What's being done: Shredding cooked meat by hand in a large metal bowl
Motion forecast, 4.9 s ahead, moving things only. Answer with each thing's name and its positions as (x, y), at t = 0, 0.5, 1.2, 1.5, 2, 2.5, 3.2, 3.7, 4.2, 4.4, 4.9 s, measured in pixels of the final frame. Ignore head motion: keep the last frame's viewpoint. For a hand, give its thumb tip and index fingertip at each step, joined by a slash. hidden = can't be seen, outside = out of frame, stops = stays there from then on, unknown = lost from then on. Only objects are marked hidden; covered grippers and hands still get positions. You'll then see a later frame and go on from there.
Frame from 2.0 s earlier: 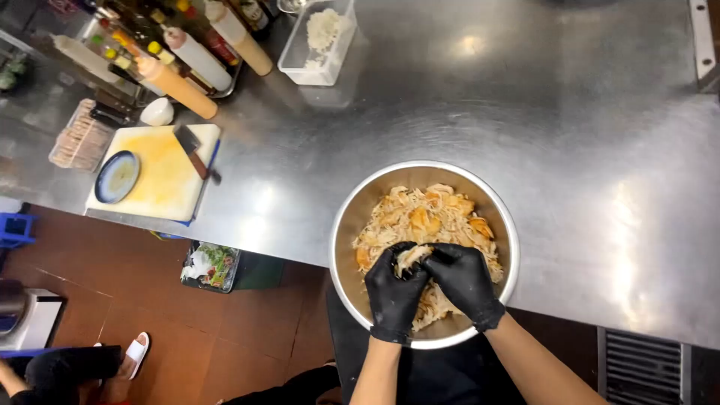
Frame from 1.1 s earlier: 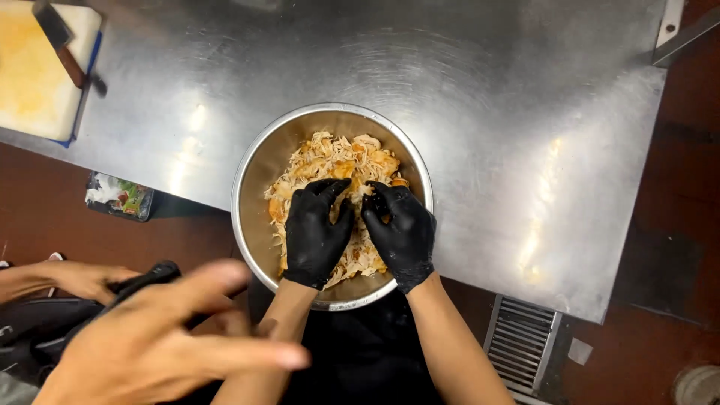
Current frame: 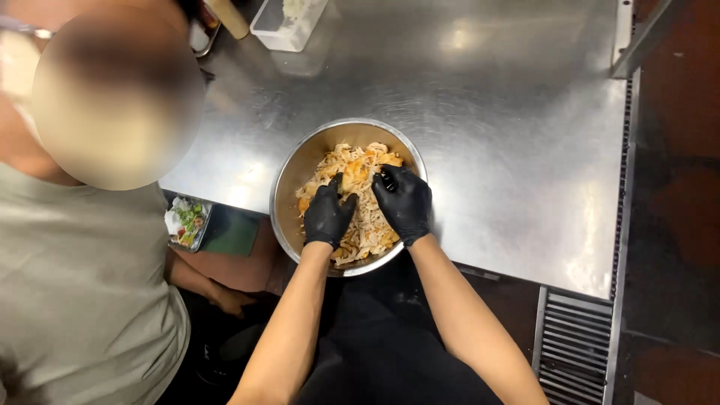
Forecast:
large pale chunk of cooked chicken: hidden hidden (320, 185) (340, 187) (330, 190) (294, 191) (313, 185) (300, 196) (296, 194) (305, 195) (291, 196)
left hand: (355, 196)/(337, 179) (323, 189)/(315, 186) (317, 181)/(319, 180) (340, 188)/(340, 181) (327, 196)/(324, 177) (298, 189)/(293, 177) (305, 188)/(310, 189) (290, 190)/(308, 189) (292, 193)/(301, 187) (298, 197)/(311, 199) (287, 195)/(298, 193)
right hand: (376, 174)/(381, 169) (383, 176)/(387, 174) (368, 178)/(369, 165) (329, 184)/(325, 147) (337, 200)/(344, 186) (358, 164)/(360, 160) (318, 187)/(333, 174) (321, 186)/(328, 180) (320, 185)/(327, 173) (295, 196)/(287, 172) (322, 182)/(328, 175)

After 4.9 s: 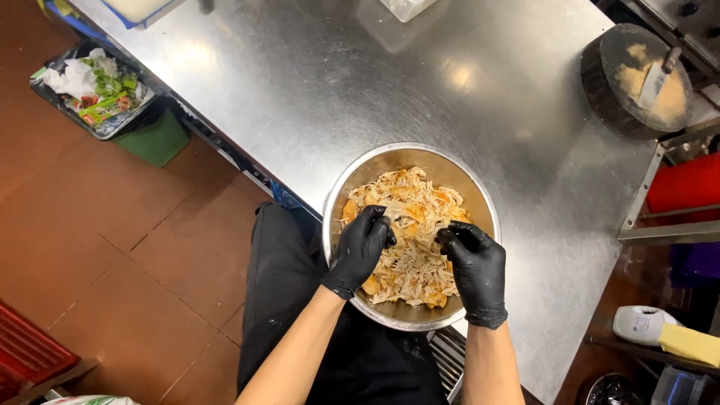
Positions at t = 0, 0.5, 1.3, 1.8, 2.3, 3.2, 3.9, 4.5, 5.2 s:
large pale chunk of cooked chicken: (386, 219) (392, 227) (385, 227) (380, 224) (395, 232) (427, 248) (418, 243) (426, 226) hidden
left hand: (387, 220)/(391, 219) (402, 228)/(402, 223) (405, 229)/(399, 218) (395, 228)/(392, 224) (429, 252)/(433, 250) (443, 251)/(438, 249) (429, 243)/(419, 237) (421, 239)/(421, 221) unknown
right hand: (438, 233)/(445, 227) (411, 244)/(419, 235) (416, 232)/(426, 227) (429, 249)/(430, 240) (443, 246)/(445, 234) (439, 250)/(449, 241) (427, 251)/(433, 238) (430, 250)/(436, 235) (425, 249)/(425, 236)

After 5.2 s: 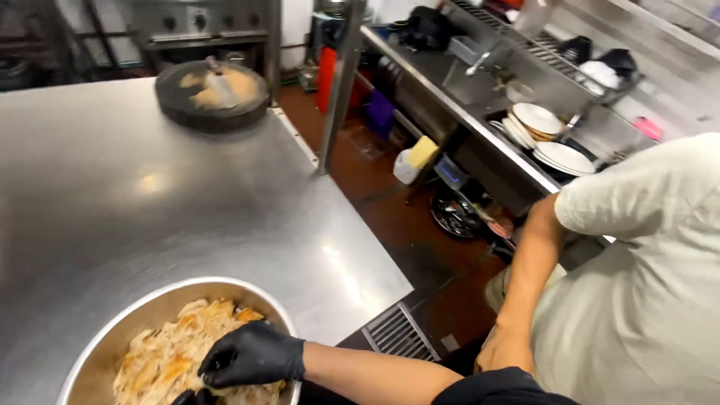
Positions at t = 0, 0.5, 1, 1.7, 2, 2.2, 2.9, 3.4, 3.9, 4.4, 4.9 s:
large pale chunk of cooked chicken: hidden hidden (205, 365) (208, 366) (192, 383) (208, 365) (200, 377) (197, 372) (198, 374) (200, 364) (199, 374)
right hand: (215, 375)/(206, 365) (230, 367)/(233, 349) (217, 374)/(213, 353) (210, 380)/(211, 358) (222, 348)/(227, 341) (216, 356)/(219, 341) (211, 360)/(215, 340) (203, 380)/(206, 362) (205, 384)/(203, 366) (203, 361)/(206, 354) (207, 368)/(204, 364)

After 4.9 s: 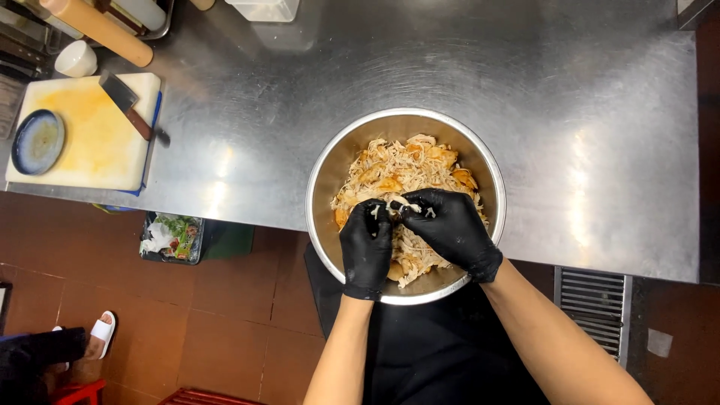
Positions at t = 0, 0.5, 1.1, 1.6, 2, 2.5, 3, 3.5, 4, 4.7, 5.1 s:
large pale chunk of cooked chicken: (394, 205) (390, 213) (381, 202) (417, 211) (398, 199) (395, 204) (407, 200) (406, 204) (413, 207) hidden hidden
left hand: (383, 207)/(380, 206) (396, 210)/(387, 211) (377, 201)/(372, 198) (417, 213)/(416, 200) (403, 206)/(396, 200) (393, 212)/(382, 197) (398, 206)/(393, 192) (407, 203)/(402, 195) (415, 212)/(405, 200) (405, 231)/(405, 187) (362, 203)/(364, 191)
right hand: (401, 206)/(401, 200) (397, 208)/(398, 202) (411, 203)/(407, 191) (412, 198)/(405, 169) (405, 204)/(398, 187) (397, 208)/(398, 196) (412, 202)/(413, 192) (406, 215)/(407, 209) (418, 212)/(411, 204) (425, 230)/(426, 189) (452, 205)/(444, 177)

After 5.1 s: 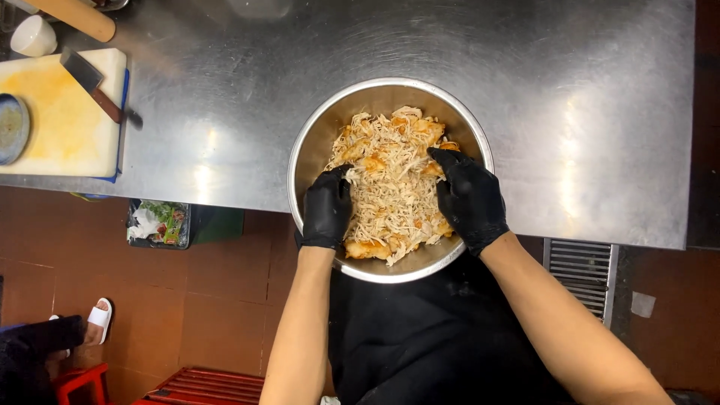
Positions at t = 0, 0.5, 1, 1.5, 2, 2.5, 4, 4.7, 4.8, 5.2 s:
pale strip of cooked chicken: hidden hidden hidden hidden hidden hidden (369, 187) (375, 186) (377, 180) (346, 176)
left hand: (348, 182)/(350, 169) (353, 158)/(355, 169) (407, 198)/(417, 155) (366, 145)/(356, 159) (337, 149)/(338, 126) (368, 209)/(357, 174) (368, 182)/(380, 180) (375, 183)/(370, 188) (376, 182)/(372, 185) (348, 180)/(348, 174)
right hand: (439, 182)/(431, 153) (428, 186)/(427, 157) (446, 170)/(439, 154) (441, 170)/(438, 158) (439, 173)/(436, 161) (439, 171)/(433, 165) (424, 186)/(428, 168) (376, 194)/(385, 185) (380, 189)/(388, 177) (355, 186)/(361, 171)

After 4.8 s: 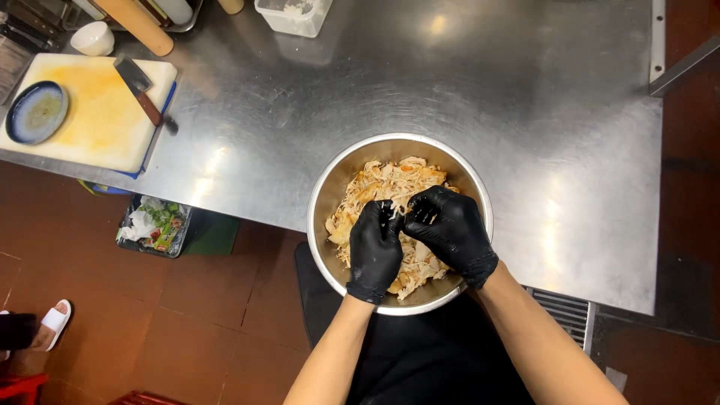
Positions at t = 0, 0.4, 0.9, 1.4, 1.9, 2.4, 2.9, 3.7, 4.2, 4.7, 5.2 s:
pale strip of cooked chicken: (399, 207) (378, 198) (348, 203) (386, 203) (375, 179) (395, 192) hidden hidden hidden hidden hidden
left hand: (399, 208)/(393, 211) (379, 202)/(378, 197) (355, 205)/(356, 199) (389, 206)/(382, 195) (387, 191)/(387, 183) (398, 197)/(393, 192) (362, 206)/(367, 195) (399, 185)/(388, 185) (396, 189)/(385, 188) (384, 182)/(379, 178) (388, 191)/(386, 185)
right hand: (401, 215)/(410, 206) (385, 207)/(391, 196) (400, 193)/(408, 181) (388, 209)/(400, 198) (415, 192)/(427, 180) (392, 197)/(405, 185) (409, 204)/(423, 200) (397, 184)/(404, 178) (387, 190)/(399, 181) (392, 191)/(400, 178) (420, 181)/(425, 176)

